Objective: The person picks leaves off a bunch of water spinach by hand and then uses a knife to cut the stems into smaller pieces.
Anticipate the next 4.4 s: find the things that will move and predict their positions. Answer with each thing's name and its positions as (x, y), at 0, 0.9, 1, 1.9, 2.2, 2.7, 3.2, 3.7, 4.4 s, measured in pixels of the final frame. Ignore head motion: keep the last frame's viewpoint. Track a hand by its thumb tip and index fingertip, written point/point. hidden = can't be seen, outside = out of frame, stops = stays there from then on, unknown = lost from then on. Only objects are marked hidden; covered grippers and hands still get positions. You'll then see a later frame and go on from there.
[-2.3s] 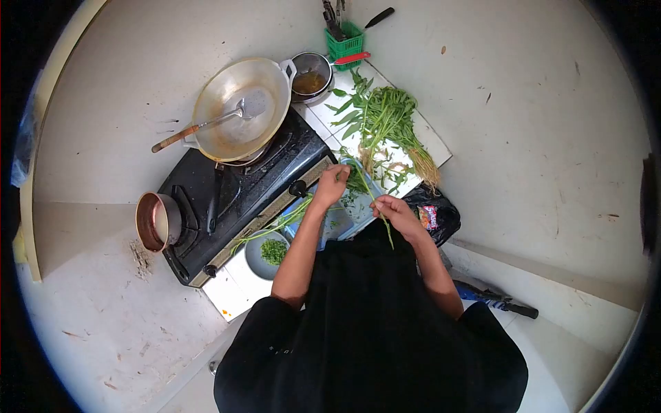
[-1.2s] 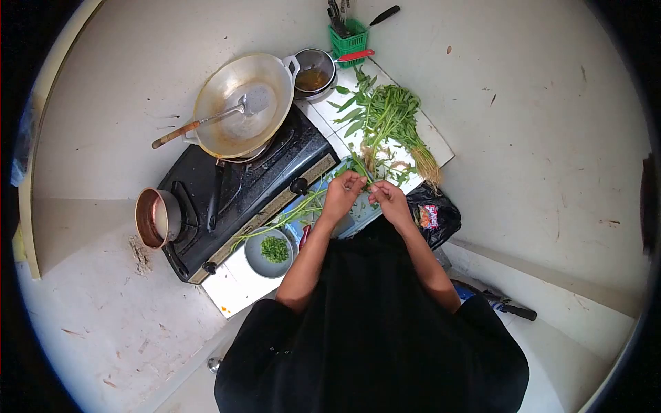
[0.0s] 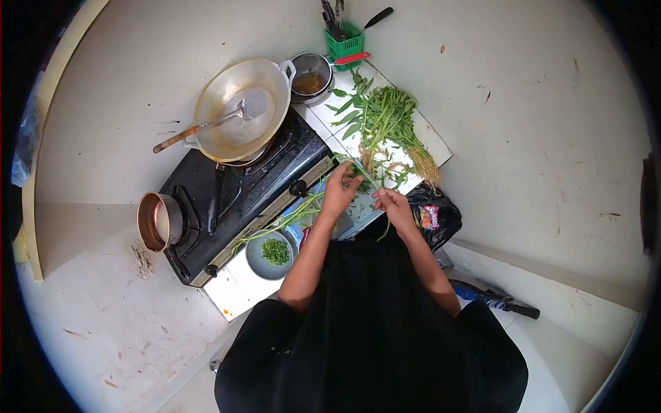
left hand: (361, 175)/(352, 161) (350, 178)/(347, 179) (348, 178)/(348, 180) (356, 179)/(358, 174) (348, 170)/(348, 167) (355, 175)/(360, 164) (356, 184)/(365, 182) (353, 179)/(355, 172) (355, 175)/(353, 175)
right hand: (380, 188)/(372, 195) (374, 190)/(372, 194) (380, 189)/(377, 194) (384, 185)/(381, 189) (372, 187)/(371, 191) (387, 184)/(382, 189) (384, 182)/(380, 181) (383, 184)/(379, 190) (383, 187)/(381, 195)

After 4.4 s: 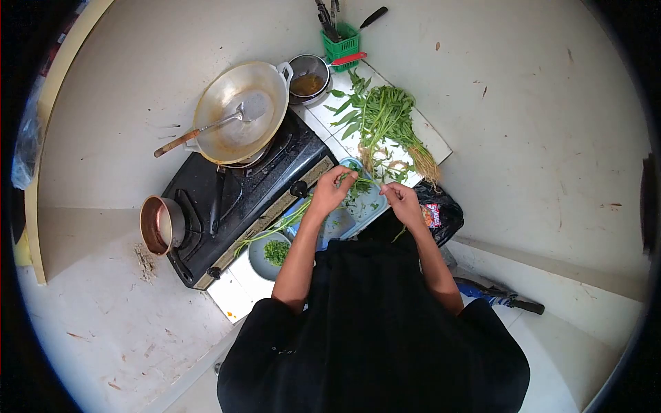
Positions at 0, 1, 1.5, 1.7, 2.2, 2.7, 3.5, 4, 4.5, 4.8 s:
long water spinach stalk: (379, 186) (377, 185) (371, 187) (382, 189) (337, 206) (267, 209) (304, 216) hidden hidden hidden
leafy water spinach sprig: hidden hidden hidden hidden hidden hidden hidden (320, 198) (353, 180) (361, 176)
left hand: (354, 174)/(352, 174) (357, 177)/(356, 174) (349, 171)/(348, 172) (339, 165)/(339, 158) (329, 207)/(328, 204) (230, 226)/(231, 231) (293, 223)/(289, 220) (283, 206)/(284, 205) (359, 186)/(360, 186) (368, 186)/(364, 188)
right hand: (383, 185)/(381, 193) (381, 183)/(379, 192) (372, 186)/(373, 195) (382, 186)/(380, 193) (344, 206)/(346, 204) (313, 196)/(311, 190) (337, 209)/(336, 207) (356, 206)/(353, 205) (367, 197)/(361, 196) (368, 197)/(365, 195)

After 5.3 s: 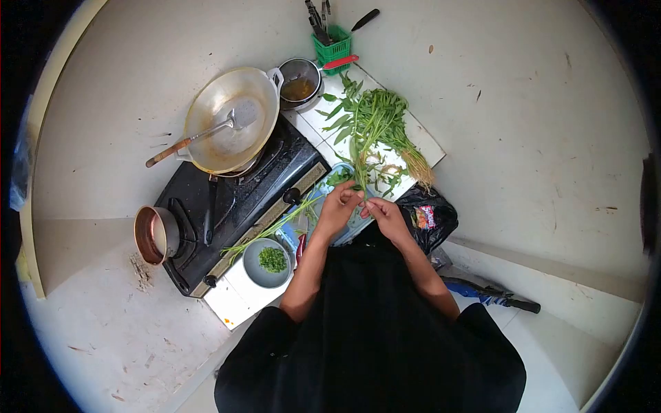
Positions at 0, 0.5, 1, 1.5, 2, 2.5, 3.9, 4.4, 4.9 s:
left hand: (360, 190)/(357, 186) (362, 188)/(362, 188) (354, 183)/(356, 180) (361, 191)/(362, 194) (348, 184)/(342, 188) (355, 181)/(357, 180) (357, 185)/(358, 185) (349, 172)/(357, 184) (365, 188)/(366, 191)
right hand: (367, 202)/(360, 204) (367, 197)/(365, 194) (367, 195)/(366, 194) (369, 192)/(365, 191) (366, 197)/(364, 195) (371, 201)/(367, 198) (368, 191)/(369, 193) stops

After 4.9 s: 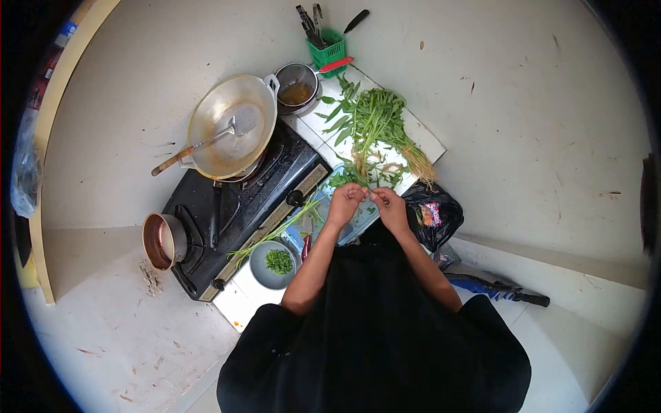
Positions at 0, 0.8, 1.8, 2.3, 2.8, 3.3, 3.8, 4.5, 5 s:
left hand: (366, 187)/(367, 190) (347, 181)/(343, 184) (353, 175)/(352, 181) (362, 176)/(363, 185) (365, 184)/(364, 182) (348, 172)/(345, 168) (360, 180)/(358, 183) (346, 169)/(345, 174) (354, 180)/(354, 185)
right hand: (372, 194)/(374, 190) (385, 188)/(380, 189) (371, 192)/(369, 194) (373, 196)/(370, 197) (370, 193)/(368, 194) (377, 195)/(373, 199) (371, 198)/(368, 201) (376, 196)/(373, 198) (369, 201)/(369, 203)

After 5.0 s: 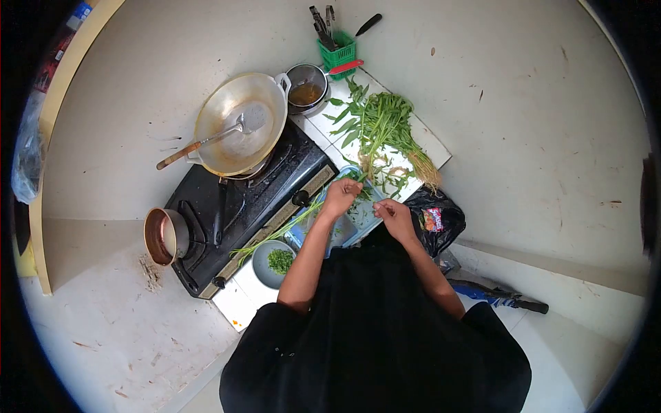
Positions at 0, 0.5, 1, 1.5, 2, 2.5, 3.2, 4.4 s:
leafy water spinach sprig: (369, 196) (368, 205) (334, 222) (311, 215) hidden hidden hidden hidden
bundle of stripped green stems: (280, 230) (280, 230) (280, 230) (280, 230) (279, 233) (284, 226) (290, 226) (303, 224)
knife with dark red handle: (311, 237) (311, 237) (311, 237) (311, 237) (311, 237) (311, 237) (311, 237) (332, 225)
left hand: (361, 182)/(361, 187) (338, 170)/(340, 176) (321, 219)/(325, 221) (291, 223)/(287, 220) (304, 215)/(301, 214) (296, 208)/(294, 207) (296, 217)/(296, 218) (304, 225)/(304, 225)
right hand: (376, 203)/(375, 205) (377, 206)/(376, 208) (344, 222)/(345, 218) (332, 214)/(326, 204) (329, 206)/(323, 194) (330, 208)/(329, 192) (316, 239)/(327, 239) (326, 230)/(334, 229)

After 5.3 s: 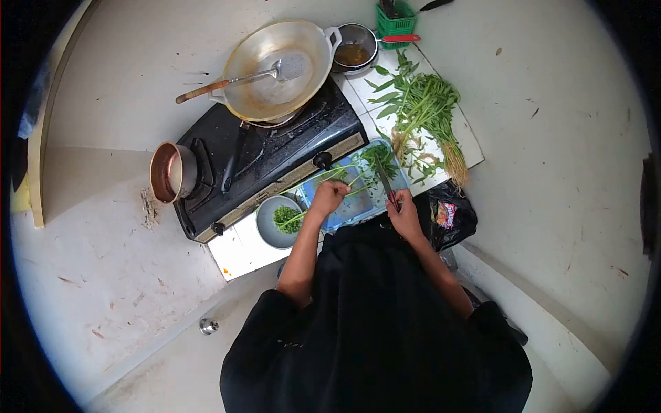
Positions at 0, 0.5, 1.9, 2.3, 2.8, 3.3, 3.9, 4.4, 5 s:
bundle of stripped green stems: (330, 190) (293, 185) (330, 193) (327, 201) (328, 201) (334, 203) stops
knife with dark red handle: (388, 189) (390, 194) (402, 198) (394, 203) (392, 204) (378, 212) (374, 214) (373, 216) (368, 210)
left hand: (348, 186)/(346, 187) (299, 159)/(300, 157) (348, 190)/(346, 184) (342, 196)/(341, 193) (346, 196)/(344, 188) (350, 199)/(347, 197) stops
right hand: (386, 200)/(396, 195) (387, 203)/(398, 197) (399, 208)/(410, 202) (391, 213)/(398, 197) (390, 214)/(396, 197) (382, 225)/(383, 214) (378, 226)/(378, 216) (377, 226)/(376, 216) (370, 219)/(372, 215)

